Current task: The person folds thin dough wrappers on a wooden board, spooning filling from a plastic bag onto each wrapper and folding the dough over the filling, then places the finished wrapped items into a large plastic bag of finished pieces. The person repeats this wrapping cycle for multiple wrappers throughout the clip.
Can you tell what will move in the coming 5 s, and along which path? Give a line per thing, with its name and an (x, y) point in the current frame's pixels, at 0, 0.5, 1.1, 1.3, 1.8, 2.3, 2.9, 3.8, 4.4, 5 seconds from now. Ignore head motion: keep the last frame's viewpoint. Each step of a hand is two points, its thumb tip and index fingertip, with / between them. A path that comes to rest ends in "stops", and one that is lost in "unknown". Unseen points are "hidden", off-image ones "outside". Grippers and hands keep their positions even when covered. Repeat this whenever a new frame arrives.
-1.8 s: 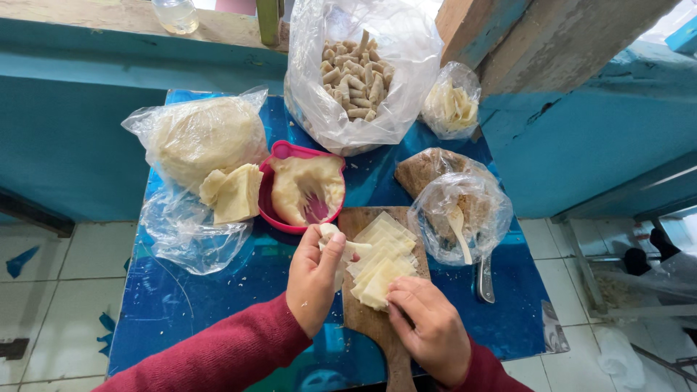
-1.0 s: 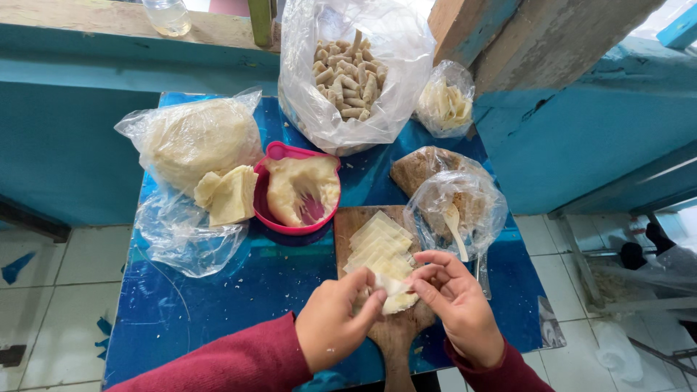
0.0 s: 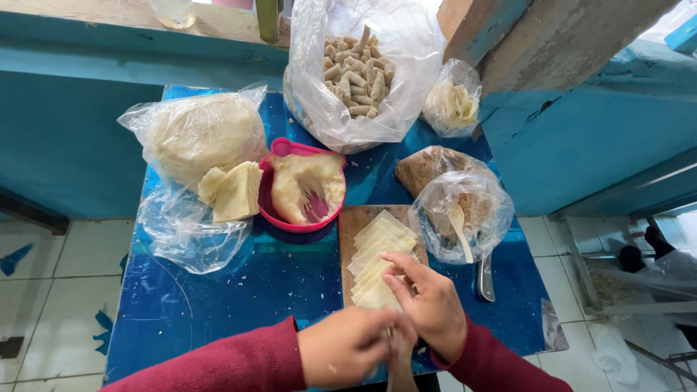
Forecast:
large plastic bag of finished rolls: (359, 76) (359, 76) (359, 76) (359, 76) (370, 72) (364, 77) (368, 46) (389, 60) (386, 52) (372, 44)
left hand: (391, 346)/(404, 336) (384, 285)/(390, 240) (386, 303)/(380, 290) (369, 184)/(342, 154) (319, 47)/(297, 21) (283, 67)/(340, 48) (276, 47)/(319, 32) (402, 18)/(381, 35) outside (325, 34)/(286, 18)
right hand: (387, 280)/(386, 251) (397, 313)/(393, 305) (399, 306)/(398, 289) (407, 301)/(411, 270) (457, 64)/(485, 40) (423, 44)/(423, 45) outside (423, 16)/(446, 23) outside outside

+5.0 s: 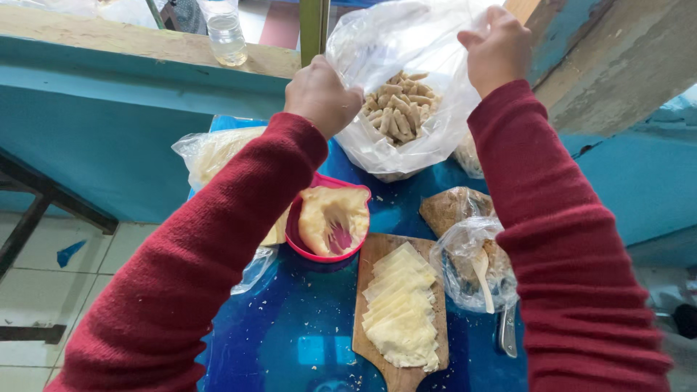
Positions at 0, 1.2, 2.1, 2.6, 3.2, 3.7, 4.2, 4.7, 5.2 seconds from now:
large plastic bag of finished rolls: (403, 96) (405, 117) (398, 123) stops
left hand: (359, 88)/(325, 73) (328, 94)/(364, 39) (405, 256)/(384, 246) (325, 289)/(323, 269) (311, 271)/(309, 265) (348, 329)/(360, 306) (385, 376)/(373, 290) (382, 359)/(385, 328) (364, 356)/(377, 343)
right hand: (455, 27)/(479, 19) (404, 143)/(419, 114) (506, 252)/(510, 248) (393, 290)/(380, 260) (344, 243)/(347, 235) (422, 313)/(414, 282) (438, 345)/(455, 309) (447, 342)/(422, 314) (438, 334)/(422, 309)

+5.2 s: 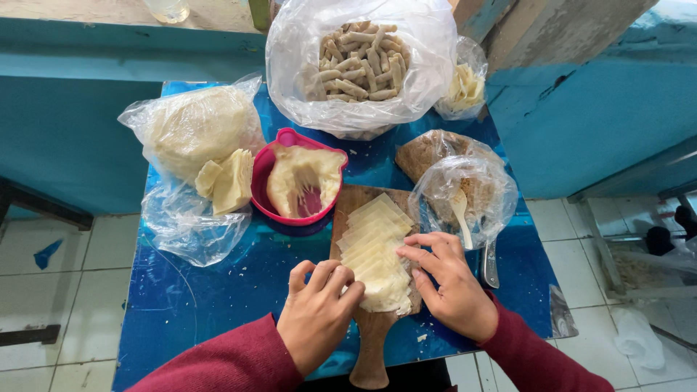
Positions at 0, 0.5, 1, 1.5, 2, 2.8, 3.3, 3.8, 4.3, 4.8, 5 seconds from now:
left hand: (346, 303)/(357, 289) (362, 285)/(365, 258) (359, 274)/(352, 223) (358, 275)/(349, 221) (357, 275)/(347, 220) (358, 279)/(346, 226) (355, 279)/(343, 225) (357, 277)/(346, 223) (360, 278)/(350, 222) stops
right hand: (418, 273)/(400, 251) (420, 284)/(384, 265) (417, 269)/(388, 254) (417, 240)/(375, 221) (412, 226)/(378, 206) (342, 223)/(316, 196) (316, 208)/(311, 201) (410, 253)/(367, 245) (410, 269)/(368, 256) (417, 218)/(375, 198) (422, 206)/(392, 182)

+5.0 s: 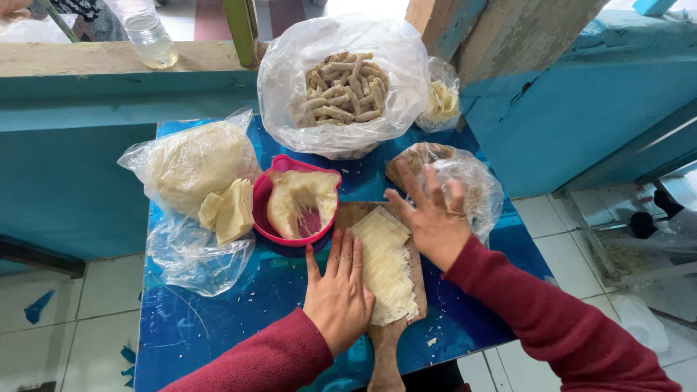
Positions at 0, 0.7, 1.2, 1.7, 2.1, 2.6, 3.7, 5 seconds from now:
right hand: (416, 214)/(386, 194) (407, 237)/(365, 223) (417, 222)/(387, 199) (412, 249)/(380, 230) (425, 297)/(378, 282) (422, 279)/(380, 263) (427, 315)/(403, 291) (462, 314)/(440, 304)

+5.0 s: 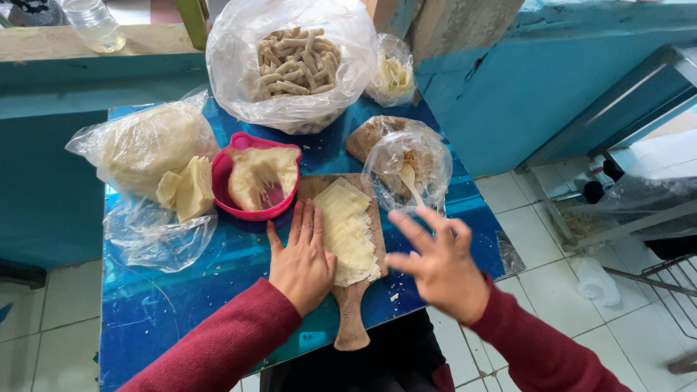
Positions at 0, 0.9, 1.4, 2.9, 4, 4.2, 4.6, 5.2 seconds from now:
small cream plastic spoon: (412, 184) (422, 164) (433, 173) (391, 251) (412, 169) stops
left hand: (329, 253)/(314, 207) (342, 243)/(322, 206) (339, 277)/(327, 253) (332, 248)/(325, 243) (337, 246)/(335, 239) (344, 241)/(340, 225) (342, 239)/(340, 225) (342, 248)/(345, 230)
right hand: (413, 258)/(393, 251) (427, 165)/(425, 163) (455, 175)/(443, 171) (414, 232)/(398, 234) (411, 194)/(403, 158) (396, 201)/(397, 178) (368, 242)/(375, 238) (367, 232)/(365, 221)

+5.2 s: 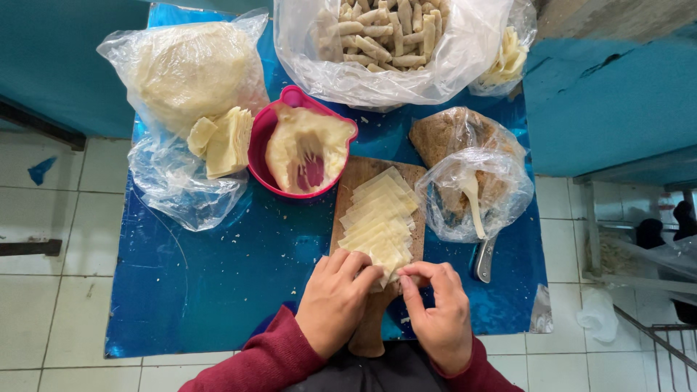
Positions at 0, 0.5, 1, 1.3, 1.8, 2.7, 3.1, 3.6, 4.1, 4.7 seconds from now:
thin dough wrapper: (388, 272) (387, 271) (389, 266) (387, 259) (384, 254) (386, 246) (388, 244) (389, 241) stops
left hand: (370, 289)/(381, 272) (375, 304)/(378, 277) (382, 266)/(375, 258) (369, 267)/(379, 256) (368, 266)/(374, 254) (367, 256)/(376, 246) (367, 258)/(377, 244) (369, 255)/(378, 243) stops
right hand: (403, 279)/(406, 267) (396, 276)/(399, 270) (396, 270)/(404, 268) (401, 267)/(394, 254) (393, 259)/(389, 250) (402, 250)/(394, 242) (400, 250)/(391, 240) (399, 246)/(390, 236) stops

